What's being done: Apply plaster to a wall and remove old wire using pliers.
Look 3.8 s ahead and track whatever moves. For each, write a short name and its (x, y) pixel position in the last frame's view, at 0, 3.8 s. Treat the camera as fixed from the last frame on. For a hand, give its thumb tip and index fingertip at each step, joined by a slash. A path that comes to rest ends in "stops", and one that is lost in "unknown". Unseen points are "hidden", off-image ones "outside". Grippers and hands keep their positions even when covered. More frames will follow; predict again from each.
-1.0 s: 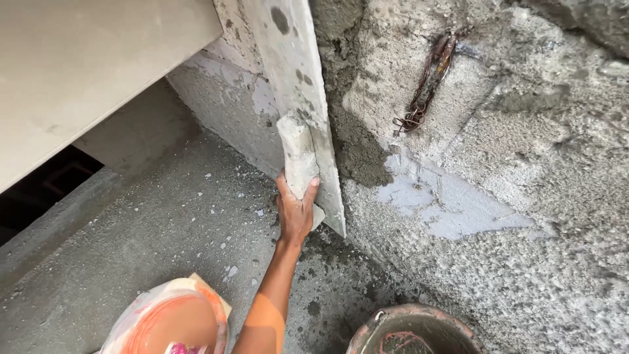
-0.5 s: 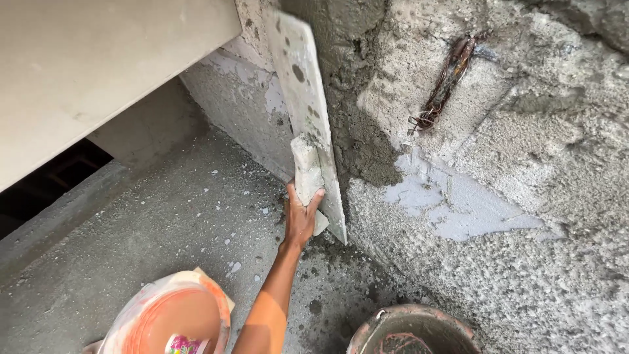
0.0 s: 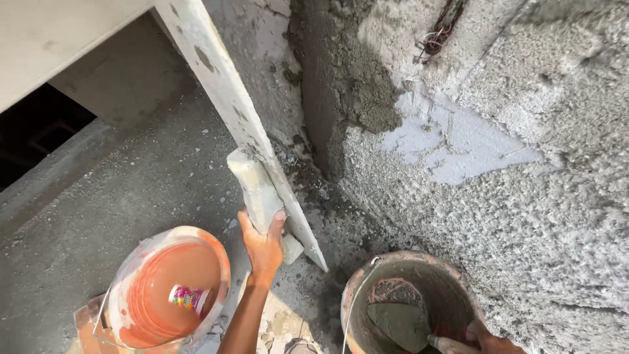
long white plastering float: (246, 143) (252, 173)
pointed trowel with wooden handle: (415, 330) (543, 302)
left hand: (283, 212)/(263, 203) (276, 234)/(257, 227)
right hand: (454, 346)/(472, 329) outside

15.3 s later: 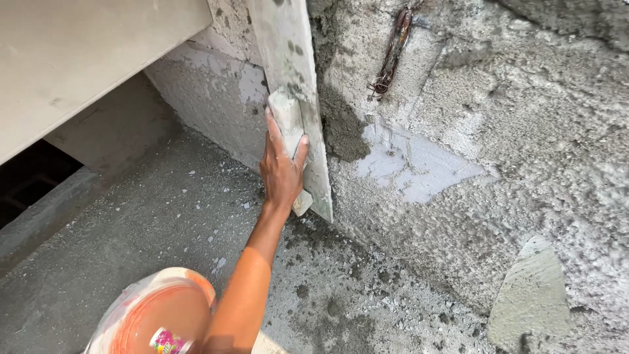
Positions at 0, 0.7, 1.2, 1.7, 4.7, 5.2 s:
long white plastering float: (293, 103) (234, 228) (219, 227) (260, 274) stops
left hand: (306, 140)/(266, 115) (241, 235)/(201, 215) (222, 209)/(187, 202) (310, 156)/(300, 160) outside outside

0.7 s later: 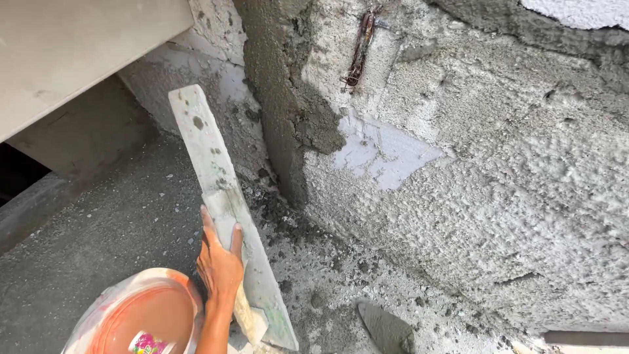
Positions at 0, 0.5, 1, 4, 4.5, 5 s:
long white plastering float: (231, 221) (211, 225) (253, 272) stops
left hand: (238, 228)/(200, 208) (215, 208)/(179, 201) (305, 148)/(295, 153) outside outside unknown

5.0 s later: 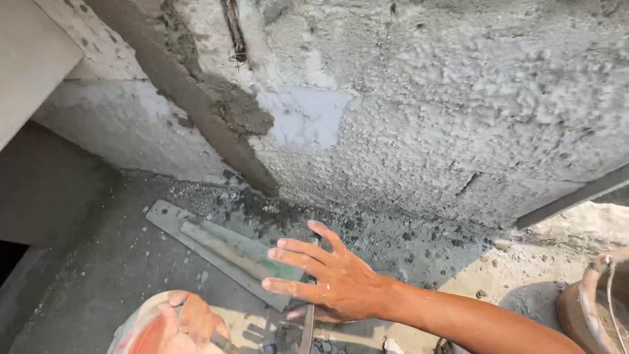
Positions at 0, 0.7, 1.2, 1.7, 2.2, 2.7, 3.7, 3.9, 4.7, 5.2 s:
long steel pincer pliers: (309, 320) (275, 168) (282, 169) (260, 226) (264, 231) (283, 173) (283, 85) (279, 93) (279, 98) (274, 90)
rusty twisted wire: (235, 29) (235, 29) (235, 29) (254, 7) (254, 6) (260, 6) (267, 11) (262, 5) outside outside
right hand: (300, 299)/(265, 288) (275, 176)/(274, 213) (284, 152)/(273, 160) (268, 199)/(272, 190) (261, 208)/(261, 203) (273, 178)/(269, 153) (273, 91)/(275, 102) (271, 122)/(281, 127) (244, 164)/(263, 157) (247, 173)/(256, 168)

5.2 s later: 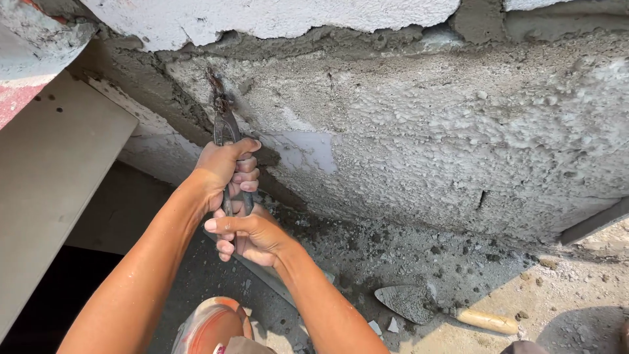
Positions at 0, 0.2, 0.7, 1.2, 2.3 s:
long steel pincer pliers: (231, 157) (224, 162) (228, 159) (236, 167) (237, 174)
rusty twisted wire: (218, 90) (219, 94) (236, 97) (211, 98) (208, 104)
left hand: (257, 145)/(233, 156) (245, 145)/(237, 161) (250, 159)/(232, 175) (251, 136)/(235, 155) (200, 117)/(201, 132)
right hand: (210, 227)/(223, 219) (204, 221)/(232, 192) (184, 221)/(202, 204) (227, 205)/(226, 212) (237, 197)/(225, 200)

